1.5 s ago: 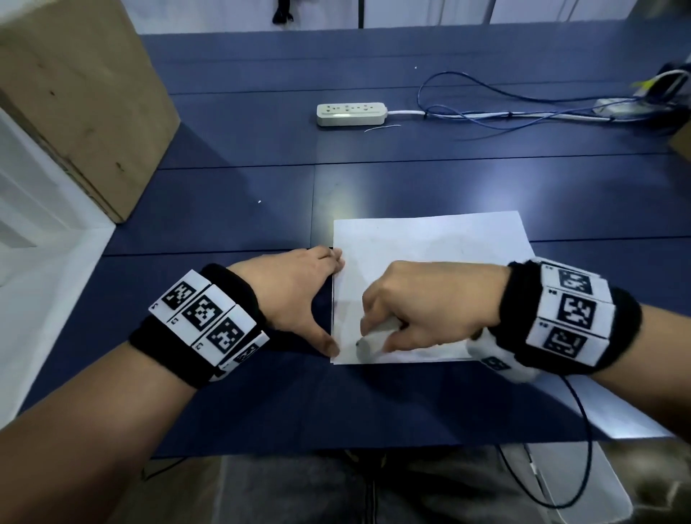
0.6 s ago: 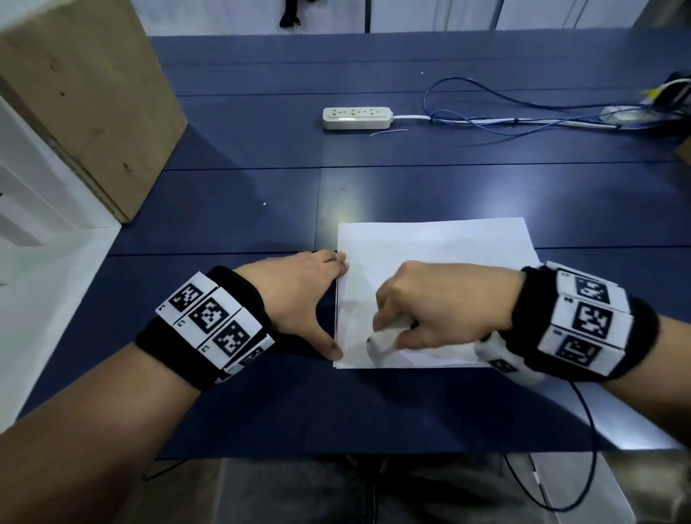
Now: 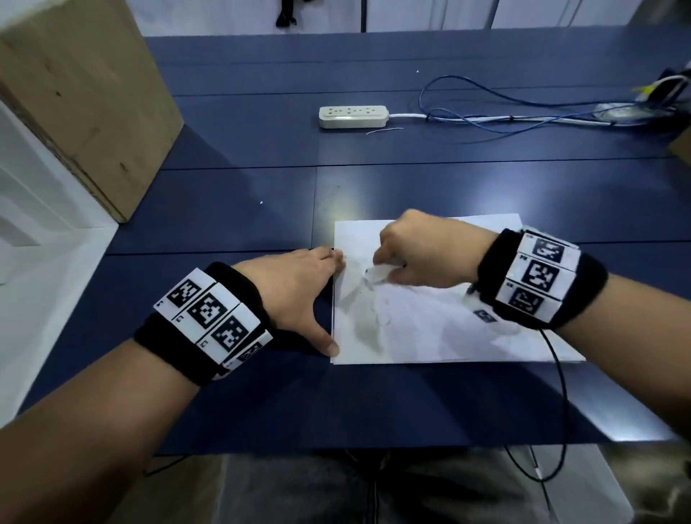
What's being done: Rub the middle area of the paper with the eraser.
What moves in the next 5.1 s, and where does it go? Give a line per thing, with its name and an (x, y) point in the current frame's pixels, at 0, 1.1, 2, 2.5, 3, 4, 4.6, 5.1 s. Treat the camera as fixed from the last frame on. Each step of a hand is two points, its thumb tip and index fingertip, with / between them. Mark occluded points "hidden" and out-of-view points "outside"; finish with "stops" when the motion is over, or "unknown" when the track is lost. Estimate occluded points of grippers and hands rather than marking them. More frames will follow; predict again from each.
white eraser: (382, 273) (391, 337) (390, 337) (388, 293) (388, 272) (396, 281) (394, 272) (394, 306)
left hand: (340, 353)/(342, 254) (339, 354)/(343, 256) (351, 348)/(359, 274) stops
right hand: (387, 276)/(401, 275) (406, 343)/(387, 340) (398, 346)/(374, 336) (398, 301)/(395, 300) (393, 278)/(398, 278) (399, 290)/(388, 286) (395, 281)/(403, 280) (403, 312)/(403, 311)

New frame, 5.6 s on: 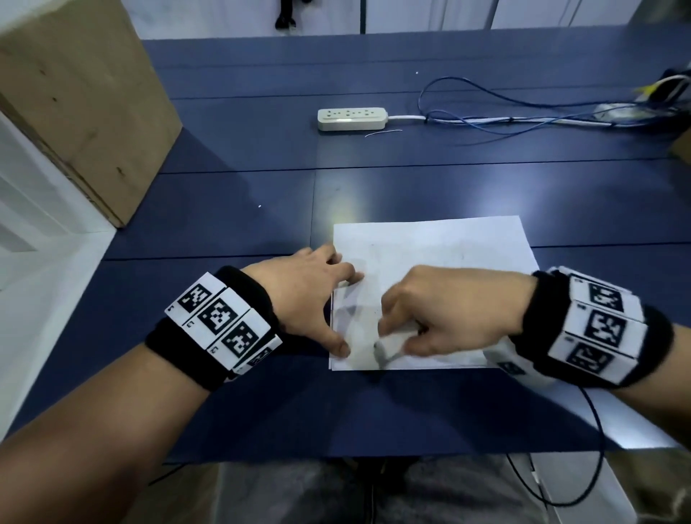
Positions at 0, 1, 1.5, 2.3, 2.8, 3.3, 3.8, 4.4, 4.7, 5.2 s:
white eraser: (394, 344) (398, 302) (401, 282) (396, 291) (400, 276) (404, 294) (406, 340) (405, 300) (415, 342) (411, 336)
right hand: (409, 348)/(391, 342) (408, 306)/(407, 310) (401, 284)/(418, 285) (400, 296)/(413, 296) (397, 279)/(416, 281) (408, 300)/(413, 297) (419, 342)/(398, 335) (407, 306)/(403, 303) (424, 353)/(403, 349) (414, 343)/(394, 336)

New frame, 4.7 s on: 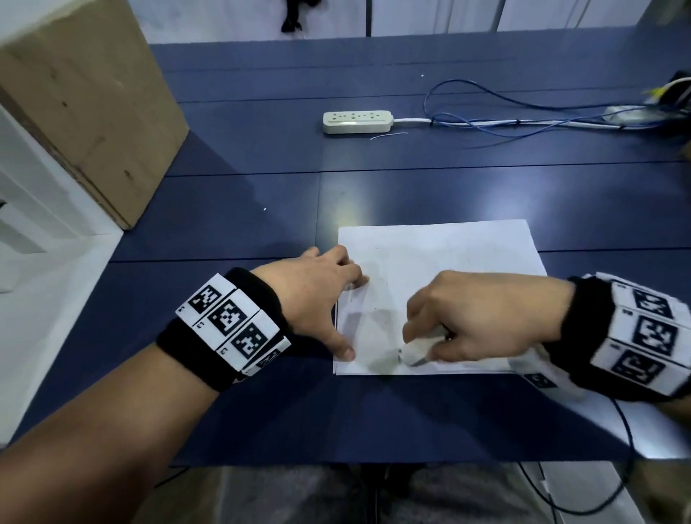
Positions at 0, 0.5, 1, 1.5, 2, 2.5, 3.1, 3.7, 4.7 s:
white eraser: (420, 347) (416, 342) (412, 299) (418, 279) (425, 299) (433, 354) (427, 296) (437, 324) (430, 324)
right hand: (430, 358)/(408, 354) (419, 349)/(399, 341) (412, 307)/(409, 303) (413, 282)/(421, 282) (426, 308)/(422, 303) (443, 357)/(431, 354) (425, 302)/(426, 304) (441, 332)/(426, 327) (434, 327)/(419, 323)

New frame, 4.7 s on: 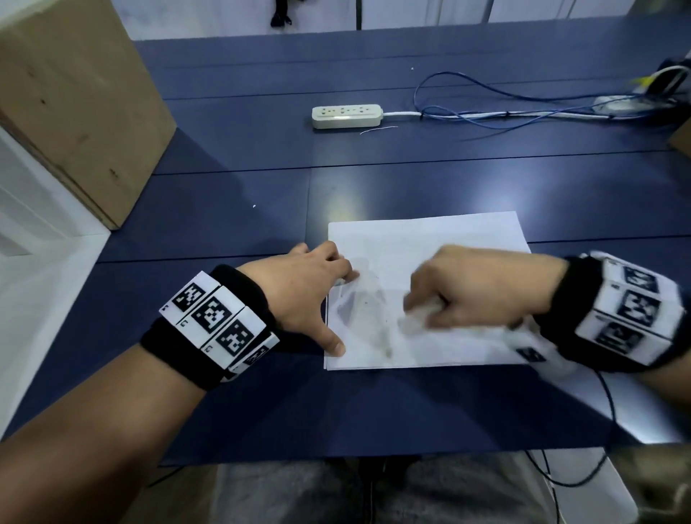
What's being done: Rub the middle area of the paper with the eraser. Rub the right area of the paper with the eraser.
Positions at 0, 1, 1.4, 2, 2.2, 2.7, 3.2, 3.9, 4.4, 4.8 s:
white eraser: (419, 317) (419, 283) (424, 283) (433, 349) (453, 288) (494, 242) (453, 230) (444, 252) (439, 240) (434, 238)
left hand: (344, 356)/(354, 279) (345, 356)/(355, 277) (344, 356)/(355, 277) (346, 355)/(357, 274) (345, 355)/(364, 272) (408, 261)/(400, 215) (403, 283)/(390, 246) stops
right hand: (422, 320)/(409, 317) (415, 290)/(412, 286) (426, 291)/(411, 287) (437, 352)/(414, 346) (458, 299)/(439, 291) (495, 255)/(482, 248) (463, 235)/(457, 227) (456, 254)/(430, 255) (443, 243)/(445, 242) (442, 241)/(449, 244)

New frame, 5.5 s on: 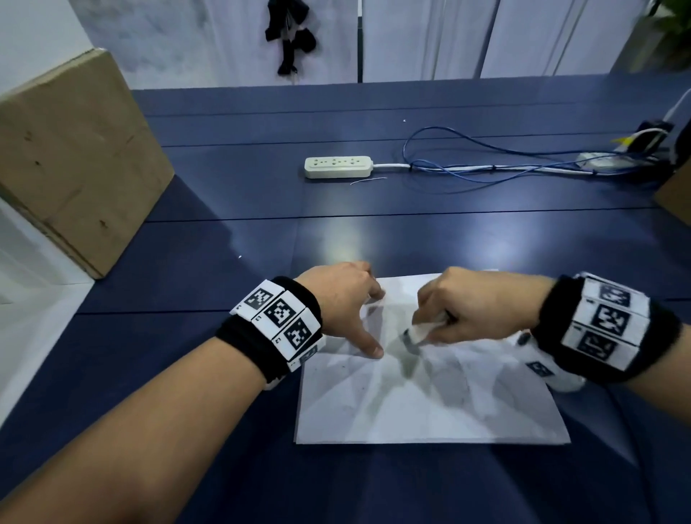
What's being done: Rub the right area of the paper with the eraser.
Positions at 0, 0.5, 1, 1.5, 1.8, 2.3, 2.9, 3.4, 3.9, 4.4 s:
white eraser: (423, 332) (425, 288) (427, 281) (433, 302) (437, 279) (438, 296) (439, 330) (435, 293) (438, 278) (439, 277)
left hand: (383, 354)/(370, 306) (383, 354)/(378, 300) stops
right hand: (429, 343)/(430, 336) (420, 296)/(424, 291) (422, 288)/(430, 284) (432, 311)/(428, 305) (429, 287)/(437, 284) (434, 302)/(435, 299) (437, 337)/(427, 331) (431, 303)/(424, 299) (429, 289)/(429, 283) (431, 286)/(429, 281)

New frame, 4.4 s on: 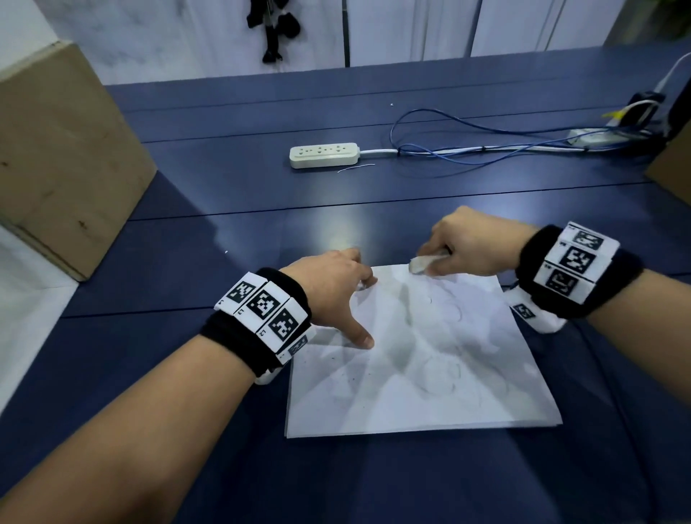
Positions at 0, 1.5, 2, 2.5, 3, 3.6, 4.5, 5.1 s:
white eraser: (428, 263) (444, 326) (438, 314) (429, 279) (432, 262) (445, 318) (446, 314) (435, 259)
left hand: (371, 343)/(368, 286) (372, 342)/(367, 284) (372, 343)/(368, 285) (373, 343)/(369, 286) (372, 344)/(367, 285) (372, 344)/(368, 285) (384, 329)/(391, 280) (378, 333)/(380, 296)
right hand: (419, 273)/(418, 267) (446, 338)/(430, 335) (434, 324)/(422, 317) (422, 290)/(416, 282) (422, 269)/(419, 263) (441, 327)/(426, 318) (442, 323)/(431, 315) (429, 266)/(421, 258)

